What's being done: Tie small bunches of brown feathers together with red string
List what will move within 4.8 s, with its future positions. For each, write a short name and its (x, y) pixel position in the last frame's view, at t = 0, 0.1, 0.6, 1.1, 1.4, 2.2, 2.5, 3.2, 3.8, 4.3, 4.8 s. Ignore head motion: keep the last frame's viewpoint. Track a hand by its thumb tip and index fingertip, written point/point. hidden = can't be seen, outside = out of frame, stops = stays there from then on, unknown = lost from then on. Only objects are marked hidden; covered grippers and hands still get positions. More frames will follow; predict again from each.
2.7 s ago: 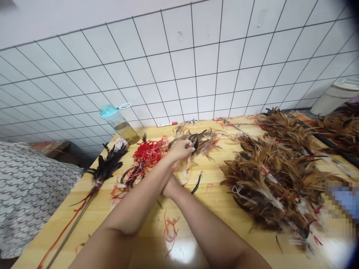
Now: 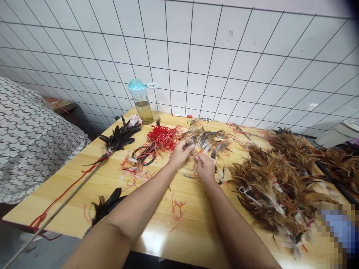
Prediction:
small grey-black feather bunch: (197, 152) (200, 151) (201, 151) (199, 151) (199, 151) (198, 149) (199, 149) (197, 150) (195, 153) (202, 151) (208, 149)
left hand: (195, 146)/(193, 145) (191, 141)/(189, 142) (201, 150)/(198, 149) (200, 152)/(197, 151) (200, 152)/(194, 151) (196, 148)/(193, 149) (198, 151)/(194, 152) (198, 152)/(194, 152) (198, 156)/(195, 156) (191, 151)/(193, 151) (189, 153)/(193, 150)
right hand: (197, 158)/(194, 160) (200, 156)/(196, 159) (203, 153)/(199, 156) (198, 155)/(196, 157) (199, 154)/(198, 157) (199, 154)/(198, 154) (199, 154)/(197, 157) (197, 155)/(195, 156) (197, 158)/(195, 160) unknown

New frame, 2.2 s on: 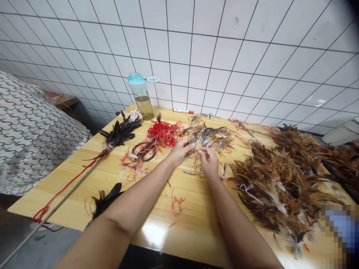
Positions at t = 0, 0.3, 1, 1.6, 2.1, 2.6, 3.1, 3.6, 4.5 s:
small grey-black feather bunch: (199, 146) (199, 146) (198, 147) (196, 150) (203, 148) (209, 146) (209, 146) (207, 147) (205, 149)
left hand: (197, 145)/(193, 146) (199, 148)/(195, 148) (199, 149)/(195, 149) (199, 153)/(196, 153) (192, 148)/(193, 147) (190, 150)/(194, 147) (190, 150)/(192, 152) (195, 143)/(195, 141) (205, 153)/(201, 152)

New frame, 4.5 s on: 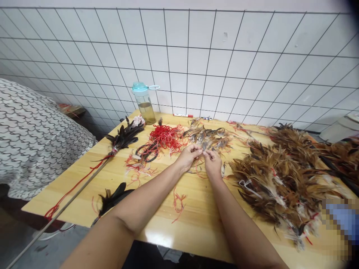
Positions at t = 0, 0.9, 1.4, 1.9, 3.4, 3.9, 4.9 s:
small grey-black feather bunch: (204, 148) (199, 149) (204, 147) (209, 145) (215, 145) (218, 144) (213, 146)
left hand: (204, 151)/(200, 150) (202, 153)/(198, 151) (191, 145)/(194, 143) (191, 148)/(197, 147) (200, 143)/(201, 144) (206, 143)/(206, 144) (212, 150)/(205, 147)

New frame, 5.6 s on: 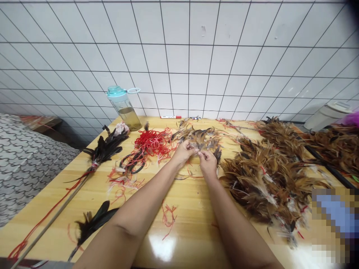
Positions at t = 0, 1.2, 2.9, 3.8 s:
small grey-black feather bunch: (200, 149) (201, 149) (216, 155) (216, 155)

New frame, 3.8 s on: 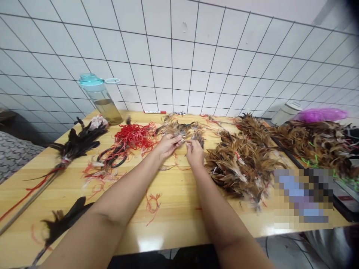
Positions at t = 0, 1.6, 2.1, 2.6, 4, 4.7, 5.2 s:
small brown feather bunch: (178, 135) (172, 132) (174, 131) (181, 134) (205, 128) (194, 134) hidden

